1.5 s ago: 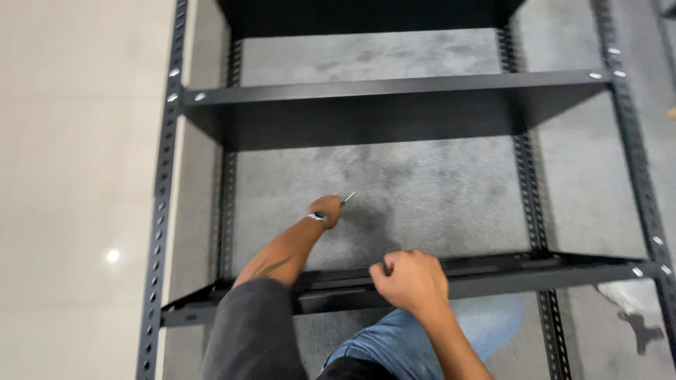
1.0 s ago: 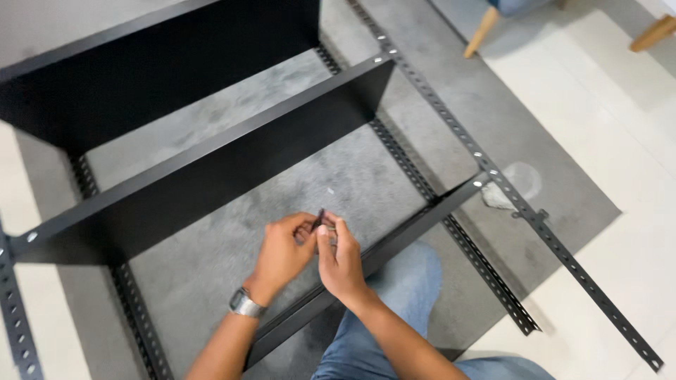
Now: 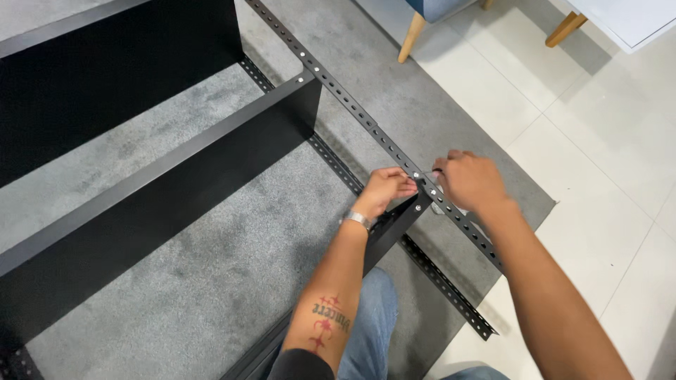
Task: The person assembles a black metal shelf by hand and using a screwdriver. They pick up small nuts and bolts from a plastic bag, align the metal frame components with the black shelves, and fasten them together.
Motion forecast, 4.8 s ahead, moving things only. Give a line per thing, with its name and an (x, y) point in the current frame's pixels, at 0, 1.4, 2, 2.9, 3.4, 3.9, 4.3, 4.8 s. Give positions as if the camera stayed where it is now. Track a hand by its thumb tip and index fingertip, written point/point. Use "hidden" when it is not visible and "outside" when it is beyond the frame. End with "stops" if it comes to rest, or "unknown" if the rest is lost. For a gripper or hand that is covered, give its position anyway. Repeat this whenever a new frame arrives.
small screwdriver with black handle: (436, 171) (421, 171) (430, 177) (445, 187) (443, 190) (436, 190) hidden hidden
left hand: (405, 174)/(409, 175) (413, 181)/(415, 178) (414, 182)/(417, 182) (430, 192)/(424, 196) stops
right hand: (438, 174)/(439, 173) (426, 171)/(438, 176) (431, 173)/(438, 176) (450, 195)/(458, 198) (450, 193)/(457, 197) (446, 190)/(455, 197) stops

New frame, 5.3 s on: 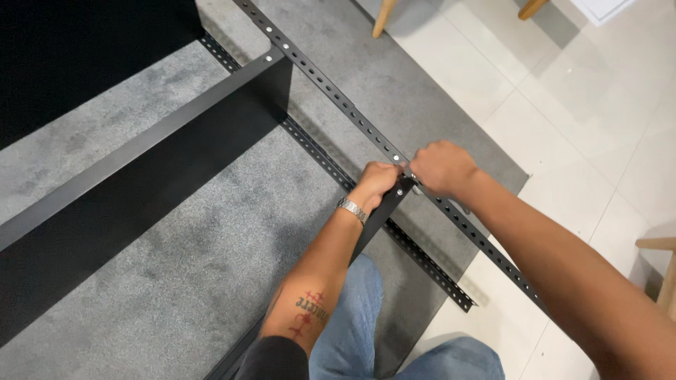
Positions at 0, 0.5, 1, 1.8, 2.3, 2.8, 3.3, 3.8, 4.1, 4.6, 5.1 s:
small screwdriver with black handle: hidden hidden (420, 171) (418, 172) (420, 175) (430, 195) (410, 187) (409, 187) (408, 188) hidden hidden
left hand: (405, 164)/(402, 173) (401, 165)/(402, 172) (407, 164)/(405, 175) (404, 163)/(402, 174) (404, 164)/(402, 176) (400, 188)/(397, 187) stops
right hand: (427, 172)/(433, 179) (416, 174)/(419, 174) (425, 171)/(436, 176) (423, 174)/(435, 179) (428, 176)/(433, 181) (432, 197)/(431, 194) (421, 189)/(429, 193) (415, 191)/(424, 193) (418, 188)/(426, 193) (425, 191)/(432, 198) (419, 187)/(425, 194)

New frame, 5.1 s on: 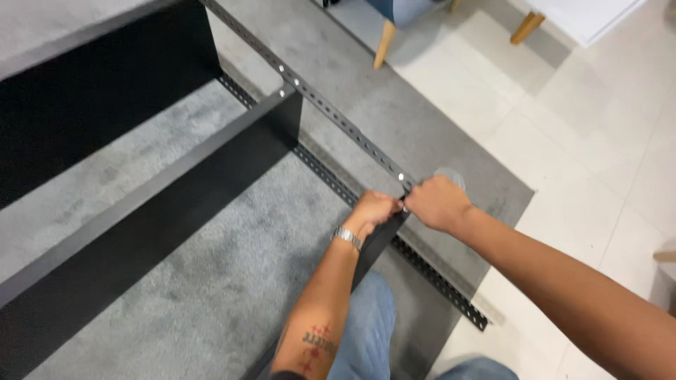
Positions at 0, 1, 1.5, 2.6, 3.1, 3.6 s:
right hand: (419, 202)/(425, 209) (405, 207)/(417, 205) (409, 212)/(417, 210) (415, 204)/(425, 210) (412, 214)/(421, 213) (413, 229)/(417, 230)

